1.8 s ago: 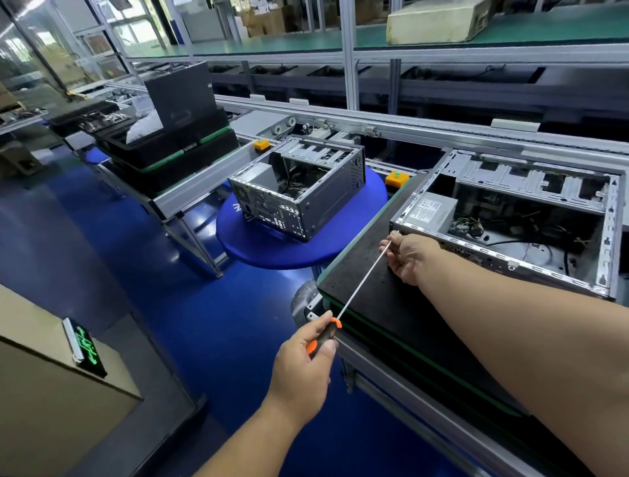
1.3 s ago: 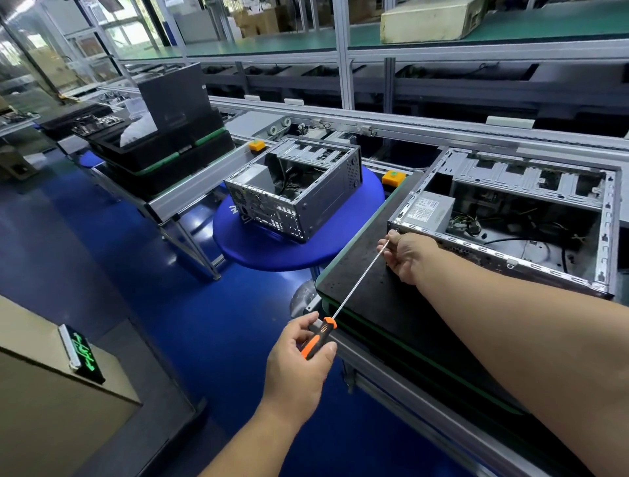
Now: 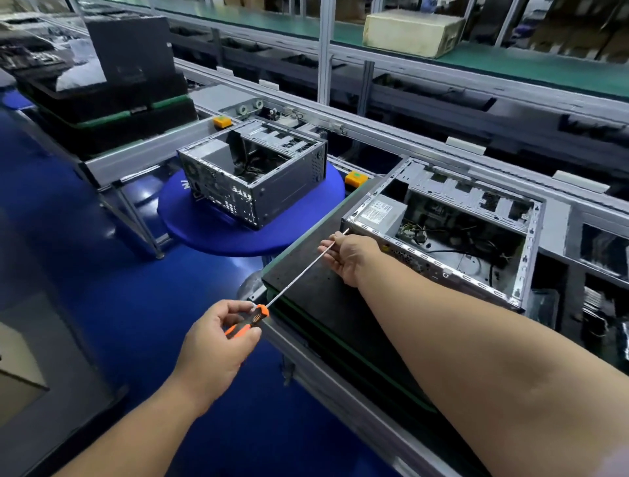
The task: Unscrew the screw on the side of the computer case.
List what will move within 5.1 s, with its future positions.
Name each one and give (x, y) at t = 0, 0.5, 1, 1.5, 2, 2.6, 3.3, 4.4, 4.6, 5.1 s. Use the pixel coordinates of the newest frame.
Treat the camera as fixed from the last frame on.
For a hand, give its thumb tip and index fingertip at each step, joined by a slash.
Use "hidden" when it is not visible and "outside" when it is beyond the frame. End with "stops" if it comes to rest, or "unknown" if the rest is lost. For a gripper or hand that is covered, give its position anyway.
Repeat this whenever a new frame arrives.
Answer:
left hand: (254, 329)/(255, 307) (242, 319)/(258, 324) (244, 324)/(250, 314) (254, 332)/(248, 309) (241, 319)/(259, 317) (250, 344)/(261, 309) (234, 316)/(258, 318) (259, 344)/(257, 309) (253, 336)/(254, 314) (252, 325)/(254, 309)

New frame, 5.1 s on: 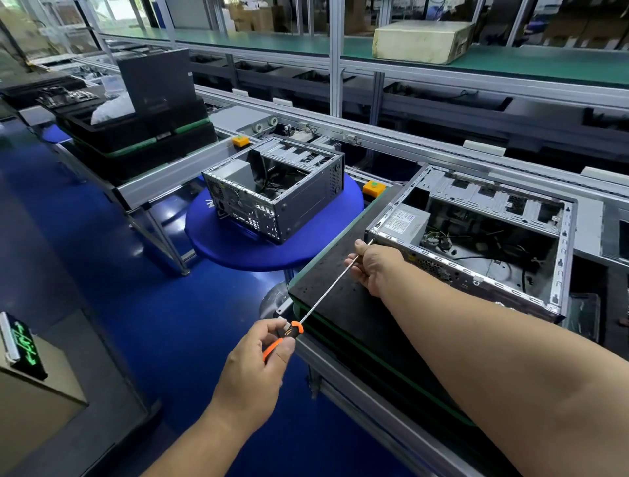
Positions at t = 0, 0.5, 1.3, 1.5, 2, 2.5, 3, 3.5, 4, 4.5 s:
orange and black screwdriver: (296, 328) (296, 326) (297, 327) (296, 327) (283, 330) (308, 340) (319, 346) (322, 350) stops
left hand: (286, 339)/(287, 324) (278, 337)/(288, 329) (279, 333)/(289, 335) (276, 332)/(289, 334) (259, 334)/(279, 335) (287, 343)/(307, 343) (308, 357)/(317, 350) (316, 365)/(320, 354) (325, 370)/(326, 350) (322, 360)/(324, 356)
right hand: (354, 243)/(351, 255) (353, 242)/(351, 255) (363, 239)/(356, 250) (374, 243)/(362, 243) (366, 246)/(362, 245) (398, 266)/(384, 262) (388, 259)/(386, 255) (390, 262)/(388, 259) (393, 262)/(389, 260) (430, 234)/(437, 252)

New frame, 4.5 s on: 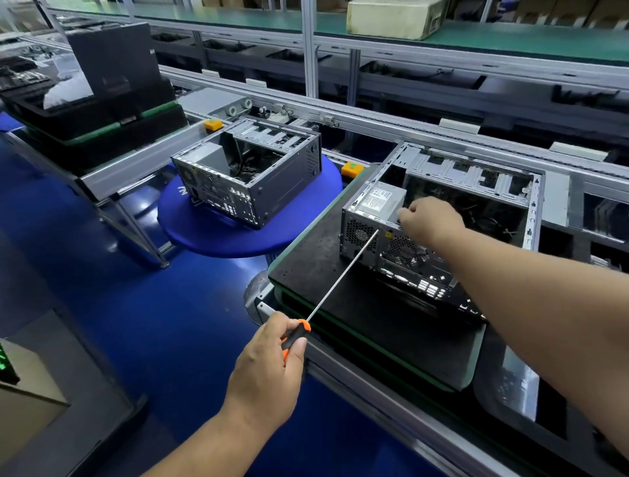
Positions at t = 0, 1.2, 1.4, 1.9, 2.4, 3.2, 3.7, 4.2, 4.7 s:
left hand: (301, 339)/(303, 335) (307, 335)/(315, 312) (309, 334)/(323, 311) (312, 334)/(324, 322) (303, 325)/(313, 313) (312, 346)/(304, 333) (310, 335)/(314, 353) (304, 344)/(294, 349) (308, 337)/(322, 361)
right hand: (406, 210)/(414, 228) (393, 217)/(395, 228) (393, 217)/(402, 236) (394, 217)/(408, 237) (370, 241)/(365, 257) (367, 247)/(354, 253) (368, 243)/(357, 250) (366, 242)/(355, 249) (367, 245)/(359, 245)

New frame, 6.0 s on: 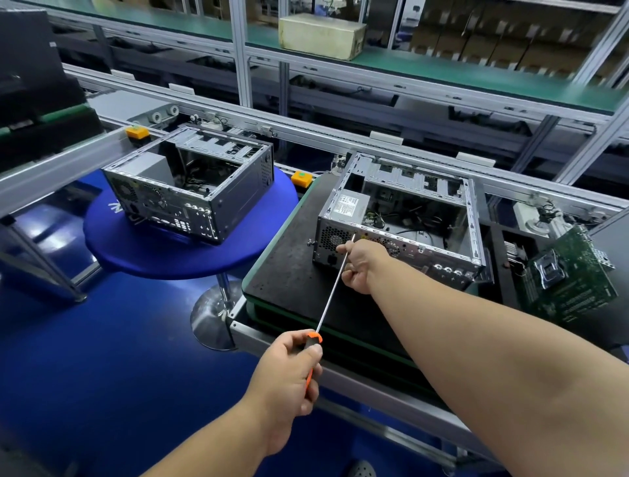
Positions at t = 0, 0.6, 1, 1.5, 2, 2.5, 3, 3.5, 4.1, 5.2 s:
left hand: (315, 347)/(319, 337) (311, 344)/(321, 365) (321, 344)/(313, 360) (313, 343)/(315, 366) (314, 334)/(326, 363) (316, 341)/(316, 363) (315, 338)/(322, 363) (312, 337)/(320, 363) (324, 347)/(313, 364) (317, 340)/(317, 360)

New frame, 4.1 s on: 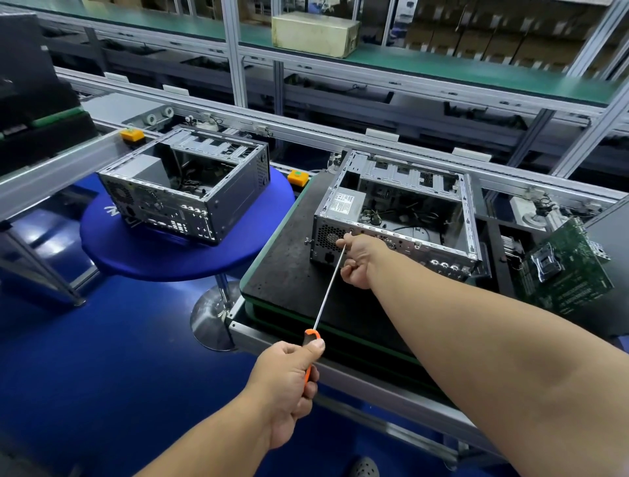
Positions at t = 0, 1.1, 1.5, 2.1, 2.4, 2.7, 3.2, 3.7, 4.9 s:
left hand: (322, 344)/(312, 362) (315, 338)/(315, 357) (308, 334)/(327, 360) (311, 336)/(321, 361) (310, 334)/(325, 362) (321, 343)/(313, 359) (309, 333)/(326, 362) (319, 339)/(320, 360) (324, 340)/(319, 358)
right hand: (345, 238)/(337, 245) (352, 253)/(334, 244) (352, 253)/(333, 244) (348, 248)/(335, 244) (347, 247)/(334, 244) (346, 244)/(335, 244) (343, 244)/(334, 244) (340, 245)/(337, 247) (344, 250)/(337, 249)

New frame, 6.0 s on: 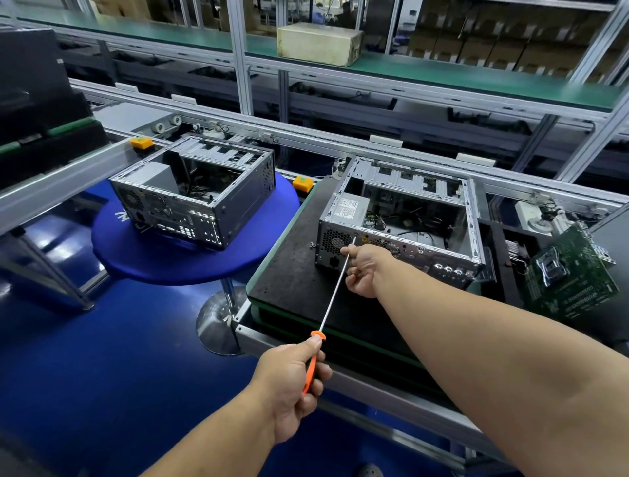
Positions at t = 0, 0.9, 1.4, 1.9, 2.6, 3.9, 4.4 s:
orange and black screwdriver: (317, 336) (315, 335) (311, 333) (312, 335) (284, 335) (277, 357) (277, 348)
left hand: (319, 341)/(325, 361) (313, 331)/(323, 356) (318, 335)/(313, 354) (303, 328)/(323, 356) (275, 331)/(288, 357) (272, 352)/(279, 375) (274, 342)/(269, 370)
right hand: (347, 252)/(340, 253) (355, 249)/(346, 243) (353, 248)/(355, 244) (354, 242)/(355, 243) (354, 259)/(355, 259) (312, 271)/(308, 271) (314, 267)/(309, 269)

